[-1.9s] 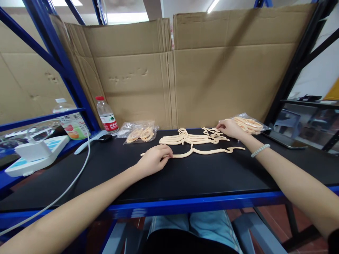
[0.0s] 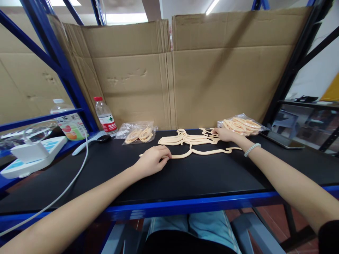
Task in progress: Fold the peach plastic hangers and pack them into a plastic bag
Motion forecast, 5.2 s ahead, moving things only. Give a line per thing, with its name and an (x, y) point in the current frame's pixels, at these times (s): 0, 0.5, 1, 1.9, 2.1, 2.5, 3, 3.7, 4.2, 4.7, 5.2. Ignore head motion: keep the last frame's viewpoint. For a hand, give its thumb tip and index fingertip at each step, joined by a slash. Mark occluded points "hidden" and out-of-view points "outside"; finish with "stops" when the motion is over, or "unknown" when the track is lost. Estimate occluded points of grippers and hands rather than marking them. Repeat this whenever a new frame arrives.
peach plastic hanger: (184, 140) (184, 140) (184, 140) (184, 140) (184, 140) (184, 140) (184, 140) (190, 125) (191, 128) (191, 129) (191, 131)
small peach hanger end piece: hidden hidden (208, 127) (175, 145) (172, 145) (157, 138) (152, 135) (146, 135) (149, 134) stops
left hand: (167, 157)/(171, 160) (167, 157)/(171, 160) (167, 156)/(171, 158) (174, 149)/(173, 151) (176, 150)/(174, 148) (170, 141)/(167, 144) (167, 140)/(163, 142) (160, 136)/(157, 139) (161, 142)/(157, 140) (162, 143)/(158, 143) (160, 149)/(155, 144)
right hand: (221, 136)/(213, 134) (220, 136)/(212, 137) (217, 125)/(211, 124) (182, 149)/(182, 146) (181, 149)/(182, 146) (195, 138)/(193, 137) (194, 144)/(194, 144) (198, 133)/(200, 132) (198, 135)/(194, 131) stops

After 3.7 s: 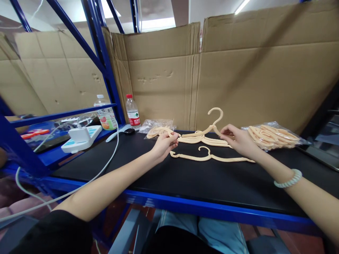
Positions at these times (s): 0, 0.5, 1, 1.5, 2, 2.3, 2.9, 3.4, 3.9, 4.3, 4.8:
peach plastic hanger: (213, 127) (215, 129) (214, 130) (214, 132) (211, 132) (213, 127) (218, 124) (210, 152) (211, 159) (211, 154) (213, 151)
small peach hanger end piece: (167, 131) (170, 131) (171, 132) (170, 131) (168, 133) (167, 135) (172, 131) (173, 166) (174, 157) (174, 150) (175, 143)
left hand: (180, 134)/(177, 136) (181, 139)/(177, 137) (182, 141)/(178, 140) (180, 147)/(176, 141) (179, 144)/(173, 139) (178, 139)/(175, 137) (188, 146)/(188, 147) (188, 153)/(189, 151) (186, 163)/(192, 163) (182, 155)/(188, 157) (180, 153)/(188, 155)
right hand: (220, 136)/(221, 135) (219, 138)/(215, 133) (219, 137)/(213, 135) (220, 138)/(213, 136) (219, 139)/(212, 135) (220, 137)/(214, 132) (224, 136)/(219, 132) (219, 159)/(220, 161) (225, 165)/(223, 164) (225, 161)/(223, 160) (227, 158)/(225, 157)

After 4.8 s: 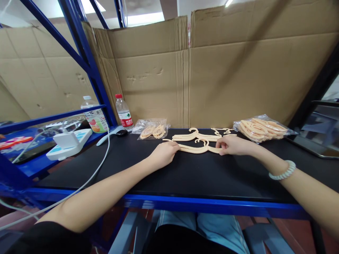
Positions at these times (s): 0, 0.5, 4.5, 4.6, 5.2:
left hand: (175, 152)/(183, 154) (161, 138)/(168, 137) (196, 168)/(208, 166) (199, 157)/(206, 158) (192, 154)/(196, 157)
right hand: (221, 153)/(219, 153) (225, 134)/(223, 137) unknown

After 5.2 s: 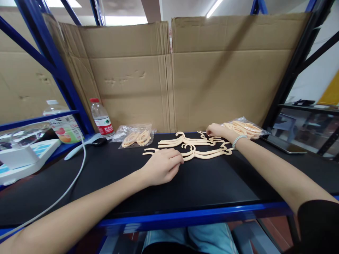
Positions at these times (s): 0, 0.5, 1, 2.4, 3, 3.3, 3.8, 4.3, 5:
peach plastic hanger: (184, 140) (184, 140) (184, 140) (194, 128) (199, 126) (199, 126) (198, 131) (195, 135) (191, 121)
small peach hanger end piece: (206, 133) (190, 128) (159, 137) (152, 131) (153, 127) (156, 130) (157, 133) (149, 133) (149, 136)
left hand: (178, 163)/(183, 165) (190, 166)/(193, 159) (174, 144)/(171, 146) (167, 140)/(162, 140) (163, 141)/(161, 141) (167, 144)/(163, 145) (167, 148)/(162, 147) (163, 148)/(158, 144) (164, 146)/(162, 146)
right hand: (211, 135)/(208, 136) (197, 125)/(198, 123) (188, 140)/(188, 141) (207, 135)/(206, 136) (209, 136)/(210, 136) (209, 137)/(208, 137) (208, 139)/(207, 138) (204, 140)/(204, 139) (202, 134)/(202, 135)

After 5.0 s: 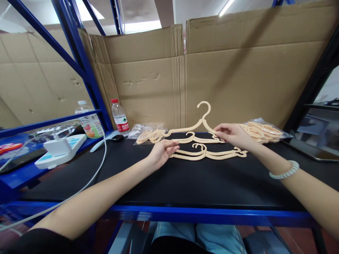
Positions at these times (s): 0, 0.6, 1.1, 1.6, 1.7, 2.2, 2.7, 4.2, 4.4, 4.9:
peach plastic hanger: (203, 121) (198, 149) (207, 157) (206, 154) (205, 154) (204, 151) stops
small peach hanger end piece: (162, 134) (154, 157) (161, 157) (160, 156) (160, 155) (161, 151) (159, 150) hidden hidden (165, 150)
left hand: (175, 144)/(173, 143) (201, 185)/(209, 177) (199, 185)/(209, 178) (197, 180)/(200, 160) (196, 177)/(198, 158) (194, 172)/(195, 154) (186, 161)/(186, 148) (174, 154)/(182, 146) (171, 156)/(178, 143) (163, 149)/(169, 145)
right hand: (214, 134)/(214, 134) (217, 160)/(216, 160) (228, 161)/(225, 162) (223, 162)/(215, 153) (222, 160)/(216, 154) (220, 157)/(215, 152) (232, 145)/(228, 141) (240, 154)/(232, 149) stops

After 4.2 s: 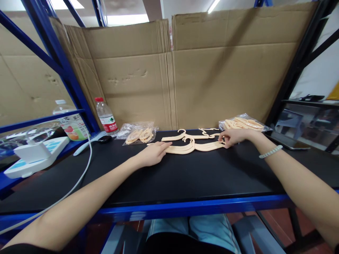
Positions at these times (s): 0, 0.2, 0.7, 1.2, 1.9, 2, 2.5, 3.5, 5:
small peach hanger end piece: hidden hidden hidden hidden hidden hidden hidden (208, 130) (166, 129)
left hand: (165, 152)/(173, 144) (162, 154)/(168, 142) (154, 149)/(160, 144) (152, 146)/(156, 148) (150, 146)/(156, 144) (150, 147)/(157, 143) (155, 150)/(165, 141) (160, 145)/(167, 139) (173, 142)/(173, 142)
right hand: (228, 148)/(220, 144) (228, 148)/(220, 144) (228, 148)/(221, 144) (228, 148)/(221, 144) (224, 137)/(221, 135) (224, 132)/(221, 132) (219, 129)/(217, 130) (210, 130)/(210, 131) (199, 139)/(197, 138)

